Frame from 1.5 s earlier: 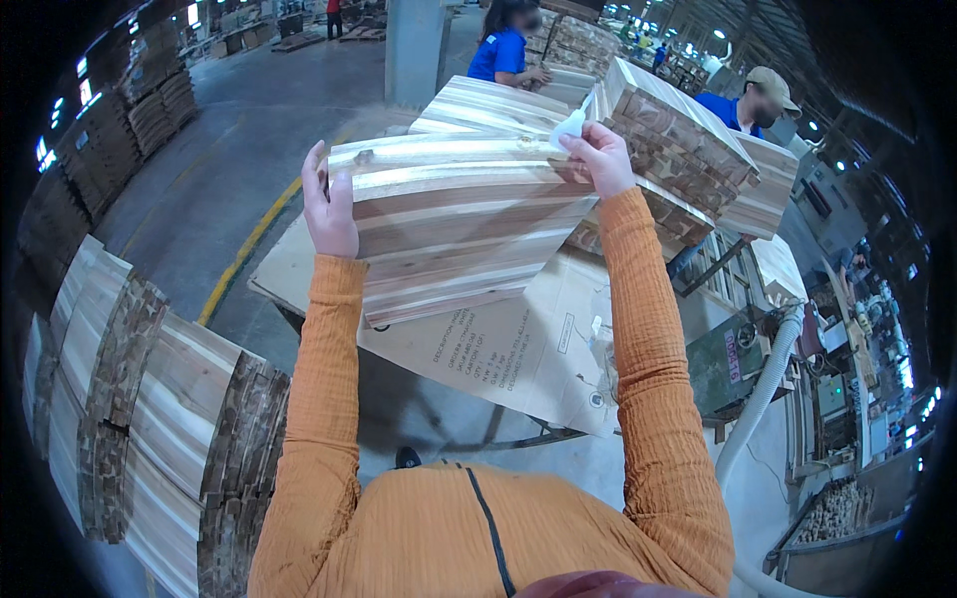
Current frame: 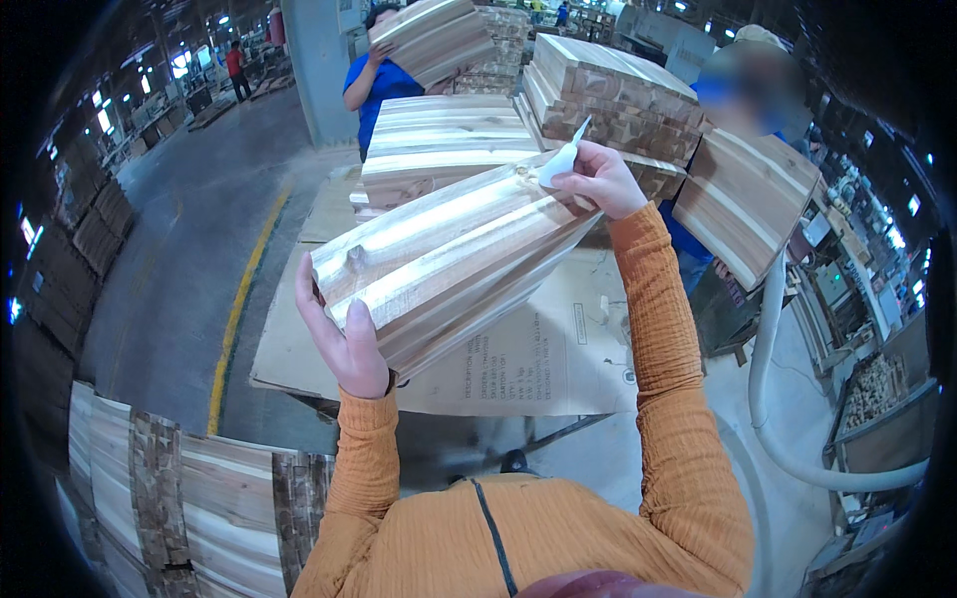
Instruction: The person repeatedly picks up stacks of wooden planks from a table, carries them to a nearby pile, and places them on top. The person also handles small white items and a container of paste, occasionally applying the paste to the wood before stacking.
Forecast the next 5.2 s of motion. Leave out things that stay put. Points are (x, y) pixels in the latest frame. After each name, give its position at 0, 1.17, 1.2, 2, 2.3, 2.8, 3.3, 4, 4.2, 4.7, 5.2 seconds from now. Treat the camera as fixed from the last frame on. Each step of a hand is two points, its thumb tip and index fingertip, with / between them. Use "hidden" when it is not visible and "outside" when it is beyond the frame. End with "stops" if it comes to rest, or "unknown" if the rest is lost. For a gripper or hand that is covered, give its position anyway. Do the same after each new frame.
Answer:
stack of striped wooden panels: (456, 269) (450, 268) (448, 269) (446, 261) (445, 263) (451, 262) (457, 258) (450, 252) stops
small white glue bottle: (559, 164) (533, 147) (530, 146) (535, 140) (531, 141) (527, 150) (525, 155) (580, 161) (591, 156) (577, 153) (577, 150)
left hand: (356, 302)/(307, 256) (347, 297)/(302, 254) (346, 297)/(302, 253) (350, 291)/(305, 247) (349, 292)/(303, 247) (341, 295)/(303, 247) (337, 293)/(302, 243) (347, 293)/(307, 247) (350, 293)/(308, 248) unknown
right hand: (555, 180)/(549, 165) (527, 159)/(524, 150) (526, 160)/(523, 151) (527, 156)/(526, 146) (524, 156)/(523, 147) (524, 166)/(523, 157) (526, 169)/(525, 160) (582, 166)/(580, 162) (585, 157)/(585, 154) (573, 153)/(577, 152) (574, 149)/(580, 152)

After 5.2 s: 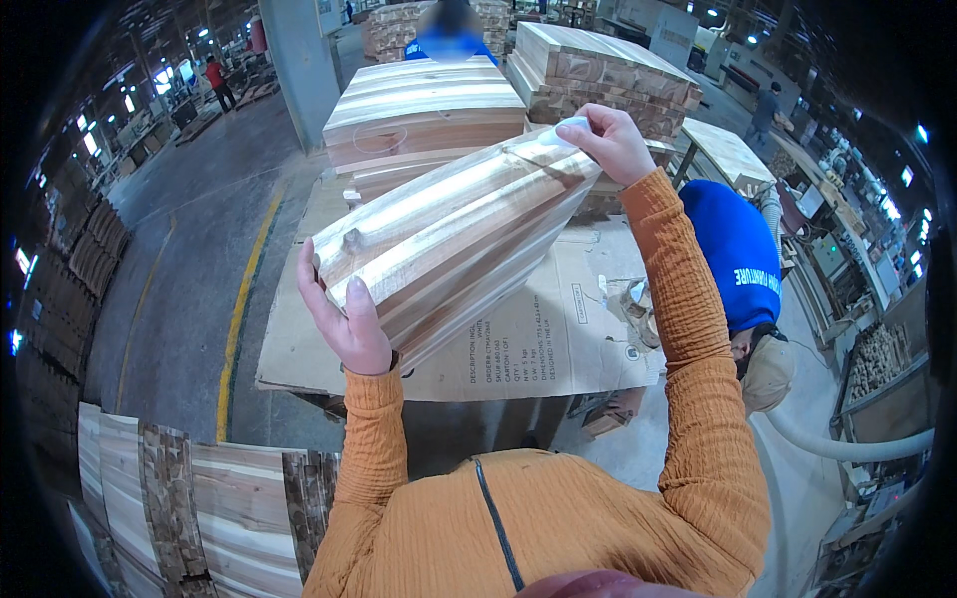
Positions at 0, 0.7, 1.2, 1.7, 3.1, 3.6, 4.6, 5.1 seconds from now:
stack of striped wooden panels: (453, 235) (455, 236) (454, 238) (442, 232) (435, 229) (437, 233) (524, 344) (463, 351)
small white glue bottle: (565, 132) (574, 132) (584, 133) (635, 286) (617, 330) (613, 340) hidden hidden
right hand: (562, 130)/(569, 133) (569, 129)/(572, 134) (584, 125)/(581, 131) (642, 286)/(639, 291) (616, 330)/(629, 330) (626, 331)/(633, 329) (666, 291)/(633, 280) (606, 290)/(579, 288)

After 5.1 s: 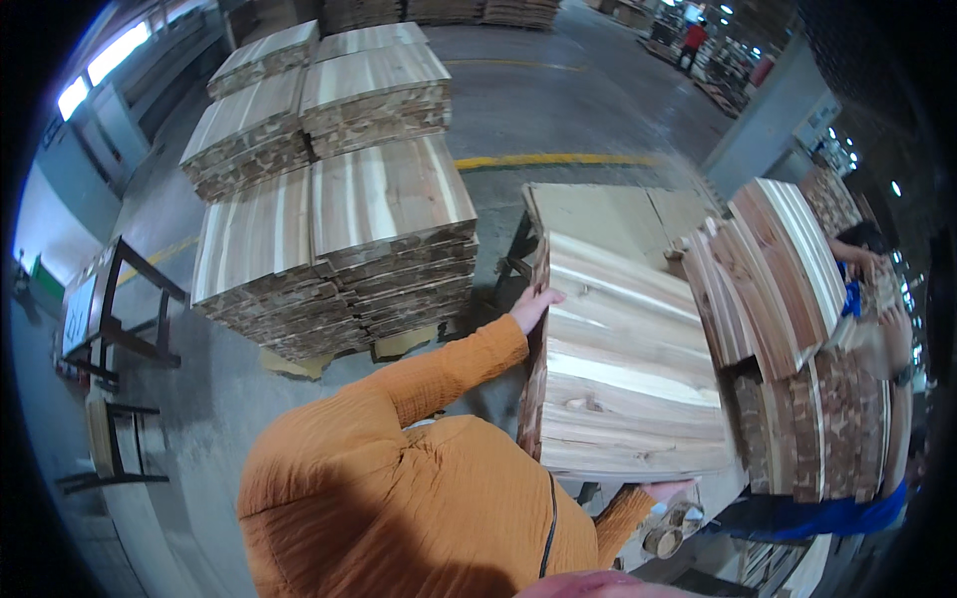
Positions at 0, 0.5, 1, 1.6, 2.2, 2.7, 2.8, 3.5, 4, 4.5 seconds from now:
stack of striped wooden panels: (628, 363) (407, 178) (258, 150) (260, 108) (263, 110) (250, 111) (249, 111) (243, 92) stops
left hand: (560, 292)/(557, 285) (272, 174)/(275, 169) (198, 169)/(191, 189) (212, 113)/(203, 148) (174, 140)/(177, 147) (171, 144)/(170, 154) (172, 142)/(171, 153) (233, 145)/(221, 143) (513, 357)/(528, 355) (540, 460)/(553, 462)
right hand: (700, 479)/(693, 457) (527, 156)/(500, 151) (377, 129)/(356, 141) (414, 160)/(403, 163) (279, 109)/(304, 94) (286, 100)/(302, 85) (286, 101)/(302, 84) (396, 232)/(400, 234) (479, 430)/(482, 435) (483, 562)/(478, 564)

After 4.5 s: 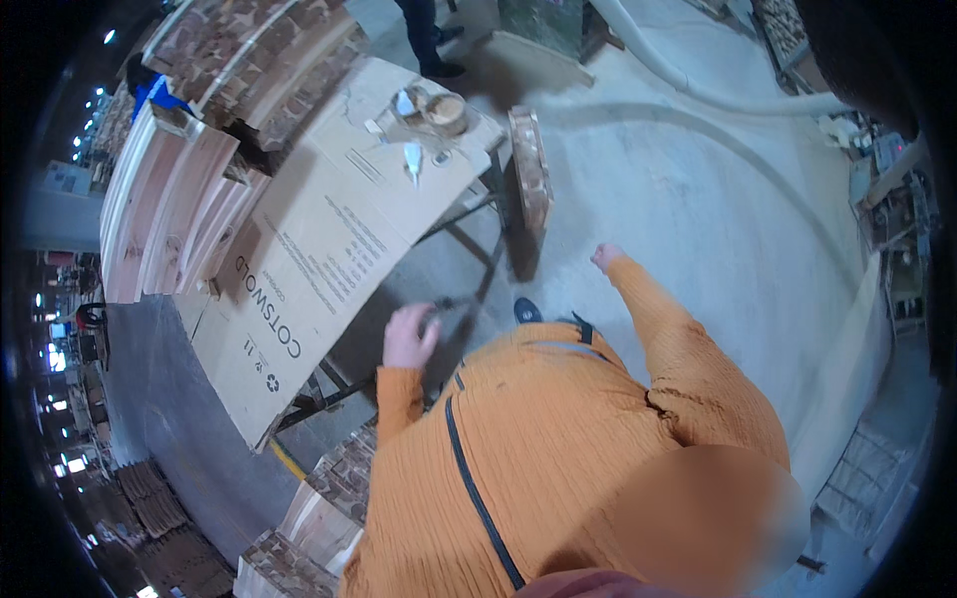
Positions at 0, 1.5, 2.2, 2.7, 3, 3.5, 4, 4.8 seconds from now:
stack of striped wooden panels: (528, 167) (527, 152) (531, 147) (563, 232) (552, 269) (565, 359) (548, 410) (333, 398)
left hand: (434, 322)/(428, 306) (352, 270)/(333, 262) (347, 273)/(329, 263) (353, 272)/(337, 257) (356, 267)/(341, 255) (496, 407)/(510, 401) (497, 459)/(497, 436) (332, 540)/(312, 506)
right hand: (589, 260)/(595, 260) (529, 201)/(550, 172) (534, 194)/(554, 166) (555, 224)/(576, 202) (561, 248)/(577, 243) (578, 290)/(594, 304) (566, 330)/(577, 336) (301, 212)/(317, 243)

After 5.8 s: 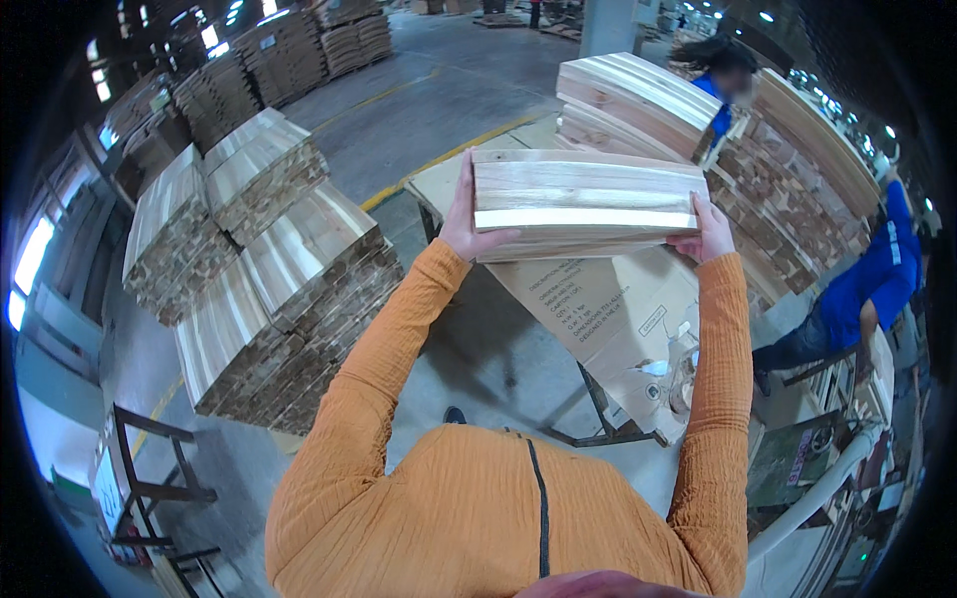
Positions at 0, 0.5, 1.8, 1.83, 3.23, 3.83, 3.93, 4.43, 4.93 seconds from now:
stack of striped wooden panels: (586, 202) (606, 223) (603, 209) (592, 208) (612, 182) (612, 181) (610, 180) (601, 184) (594, 184)
left hand: (517, 234)/(467, 152) (548, 270)/(488, 197) (547, 238)/(485, 170) (543, 239)/(481, 172) (572, 219)/(504, 158) (567, 212)/(505, 157) (564, 212)/(503, 157) (558, 200)/(497, 147) (547, 193)/(489, 144)
right hand: (694, 190)/(683, 200) (725, 256)/(723, 258) (705, 316)/(710, 313) (697, 291)/(701, 287) (549, 182)/(544, 146) (547, 177)/(543, 143) (544, 177)/(543, 141) (568, 169)/(564, 152) (696, 386)/(696, 387)

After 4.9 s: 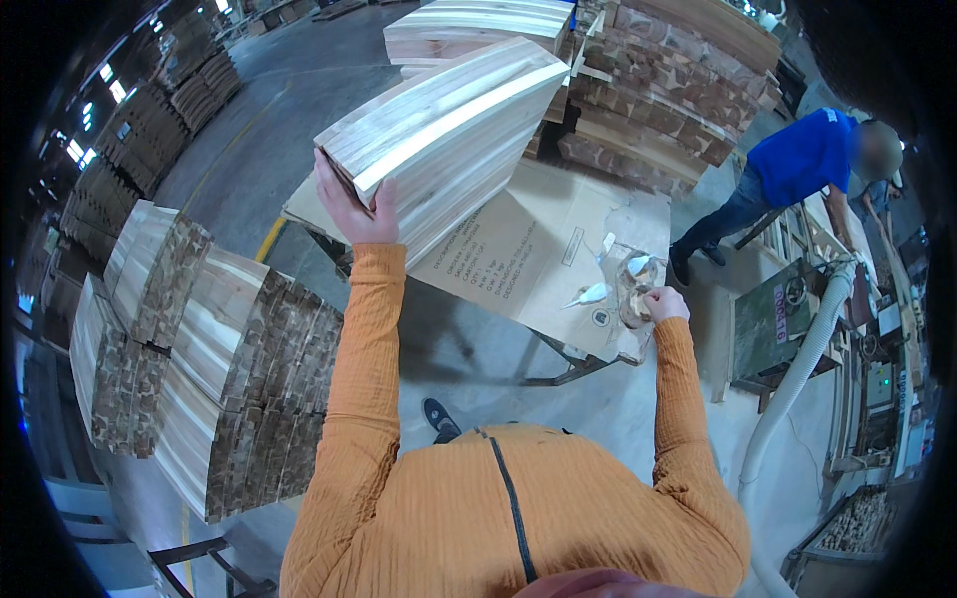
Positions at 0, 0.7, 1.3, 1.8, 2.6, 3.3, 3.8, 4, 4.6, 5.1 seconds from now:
left hand: (395, 175)/(317, 152) (402, 175)/(325, 149) (413, 183)/(331, 155) (413, 174)/(329, 152) (416, 177)/(332, 152) (407, 173)/(327, 152) (415, 175)/(331, 153) stops
right hand: (647, 296)/(647, 296) (646, 303)/(648, 300) (518, 134)/(523, 131) (375, 140)/(361, 129) (388, 143)/(385, 107) (348, 180)/(344, 134) (357, 183)/(344, 136) (363, 160)/(362, 109) (361, 162)/(360, 112) (360, 172)/(358, 123)

